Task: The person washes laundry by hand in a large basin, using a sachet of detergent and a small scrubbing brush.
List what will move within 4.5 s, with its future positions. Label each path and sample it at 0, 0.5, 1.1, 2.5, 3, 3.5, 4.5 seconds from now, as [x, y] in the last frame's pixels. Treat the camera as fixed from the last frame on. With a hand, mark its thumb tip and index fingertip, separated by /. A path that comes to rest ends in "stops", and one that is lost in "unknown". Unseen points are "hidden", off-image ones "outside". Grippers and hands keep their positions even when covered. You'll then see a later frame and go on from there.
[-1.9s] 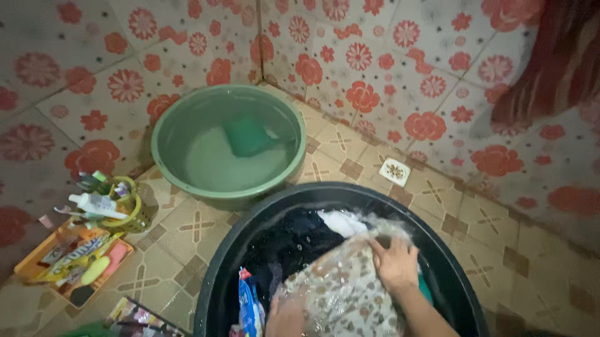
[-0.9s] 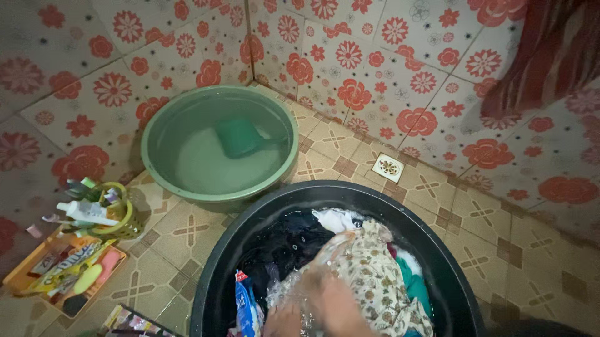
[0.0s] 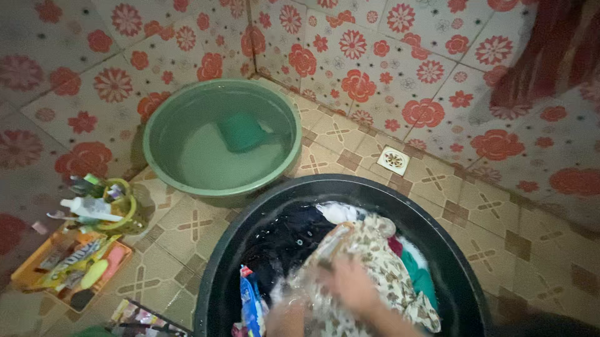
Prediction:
cream cloth with brown spots: [361, 262] [359, 282] [353, 319] outside outside [371, 333] outside
small scrubbing brush: [324, 267] [404, 280] hidden outside stops
left hand: [304, 303]/[304, 282] [331, 293]/[324, 273] [332, 283]/[331, 287] [331, 295]/[354, 303] [313, 285]/[331, 292] [323, 297]/[347, 290] [346, 302]/[377, 315]
right hand: [331, 284]/[312, 268] [406, 293]/[392, 274] [355, 299]/[348, 271] [358, 326]/outside [332, 304]/[338, 313] [402, 307]/[405, 256] [368, 285]/[365, 302]

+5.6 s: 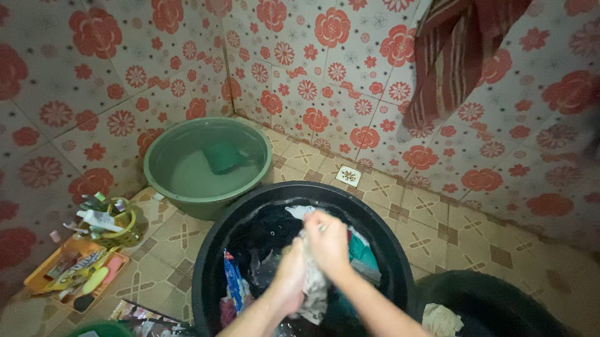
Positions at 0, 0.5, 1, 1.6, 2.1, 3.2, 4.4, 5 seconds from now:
cream cloth with brown spots: [313, 281] [312, 285] [315, 247] [309, 274] [310, 249] [328, 247] [471, 298] [470, 336]
left hand: [298, 240]/[318, 248] [305, 236]/[316, 247] [311, 233]/[308, 227] [294, 237]/[309, 245] [304, 230]/[305, 228] [347, 256]/[342, 268] [441, 304]/[441, 268] [315, 325]/[314, 321]
right hand: [307, 218]/[307, 228] [314, 212]/[314, 225] [329, 203]/[325, 217] [305, 217]/[311, 228] [319, 229]/[309, 213] [309, 220]/[302, 205] [435, 264]/[437, 234] [341, 323]/[334, 289]

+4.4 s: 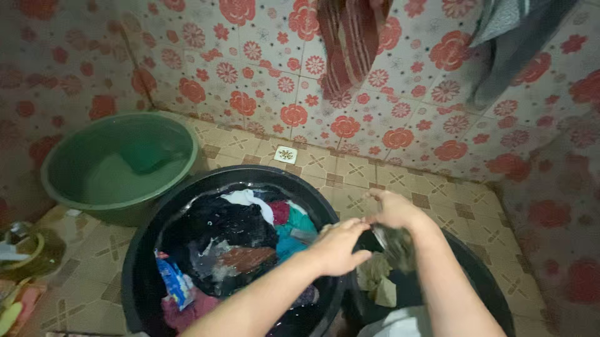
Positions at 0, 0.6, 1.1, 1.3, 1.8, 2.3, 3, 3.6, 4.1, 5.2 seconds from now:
cream cloth with brown spots: [396, 245] [398, 275] stops
bright blue garment: [291, 247] [291, 247] [291, 247] [291, 247] [259, 243] [219, 243] [225, 240] [231, 235] [231, 246] [218, 252]
small scrubbing brush: [303, 235] [303, 235] [292, 226] [288, 222] [278, 213] [290, 199] [255, 216] [298, 199] [255, 219] [250, 233]
left hand: [367, 256]/[364, 225] [268, 305]/[267, 301] [266, 305]/[262, 294] [264, 306]/[259, 292] [270, 282]/[263, 258] [235, 254]/[243, 252] [230, 235]/[230, 235] [173, 227]/[186, 225] [249, 255]/[234, 234] [207, 220]/[210, 194]
right hand: [361, 222]/[362, 196] [295, 297]/[286, 267] [298, 264]/[305, 224] [301, 272]/[309, 238] [277, 230]/[264, 219] [276, 188]/[272, 179] [256, 231]/[251, 217] [289, 195]/[273, 169] [257, 228]/[219, 182] [230, 235]/[236, 224]

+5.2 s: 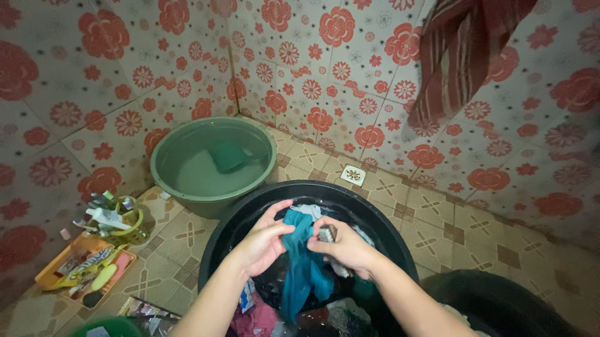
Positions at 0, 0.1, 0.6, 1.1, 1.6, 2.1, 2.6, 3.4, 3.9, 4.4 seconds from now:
bright blue garment: [302, 262] [300, 262] [296, 260] [308, 261] [309, 224] [298, 223] stops
small scrubbing brush: [334, 251] [333, 254] [329, 269] [350, 251] [333, 240] [322, 282] [315, 250] [309, 238] stops
blue detergent sachet: [246, 296] [246, 296] [246, 296] [246, 296] [246, 296] [237, 276] [266, 250] [279, 255] [277, 258] [279, 261]
left hand: [290, 228]/[293, 202] [289, 226]/[293, 201] [285, 232]/[293, 205] [291, 238]/[294, 216] [286, 223]/[299, 215] [244, 282]/[230, 273] [275, 265]/[265, 256] [291, 252]/[297, 249] [288, 243]/[297, 248] [290, 243]/[300, 248]
right hand: [308, 247]/[313, 237] [309, 250]/[313, 236] [304, 266]/[298, 255] [331, 243]/[317, 223] [324, 247]/[321, 205] [310, 281]/[307, 272] [307, 243]/[304, 240] [294, 253]/[290, 238] [293, 250]/[288, 240] [293, 245]/[289, 240]

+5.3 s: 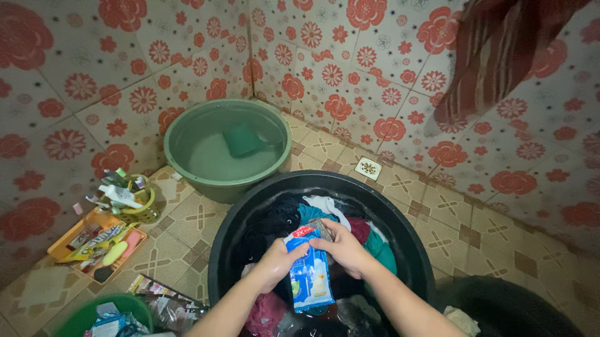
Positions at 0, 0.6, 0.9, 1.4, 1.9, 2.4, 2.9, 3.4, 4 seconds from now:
bright blue garment: [314, 215] [314, 215] [314, 215] [314, 215] [314, 215] [314, 215] [314, 215] [315, 234] [310, 234]
small scrubbing brush: [322, 232] [332, 225] [331, 227] [326, 229] [324, 231] [322, 233] [341, 251] [310, 257] [319, 237]
blue detergent sachet: [309, 268] [310, 252] [306, 251] [308, 263] [313, 267] [310, 271] [261, 250] [258, 264] [258, 264]
left hand: [307, 248]/[311, 249] [314, 256]/[320, 252] [305, 242]/[315, 250] [305, 239]/[310, 241] [304, 238]/[310, 249] [303, 238]/[313, 248] [271, 265]/[268, 247] [304, 313]/[306, 298] [281, 277]/[289, 276]
right hand: [310, 243]/[305, 228] [314, 233]/[313, 218] [311, 239]/[309, 222] [310, 242]/[309, 227] [309, 243]/[307, 232] [308, 244]/[307, 234] [343, 234]/[331, 240] [308, 274]/[295, 261] [315, 253]/[305, 233]

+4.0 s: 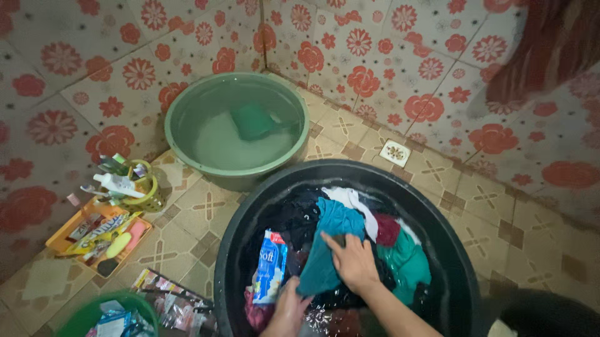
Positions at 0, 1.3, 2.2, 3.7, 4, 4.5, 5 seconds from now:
bright blue garment: [330, 243] [329, 280] [383, 296] outside [382, 331] [376, 329] [370, 326]
left hand: [293, 279]/[302, 277] [328, 254]/[342, 247] [351, 254]/[360, 255] [350, 259]/[364, 259] [349, 258]/[362, 263] [343, 244]/[361, 248] [344, 248]/[357, 257]
right hand: [334, 260]/[322, 236] [347, 266]/[350, 235] [372, 242]/[378, 209] [372, 247]/[374, 217] [372, 246]/[376, 217] [341, 277]/[344, 236] [360, 247]/[364, 217]

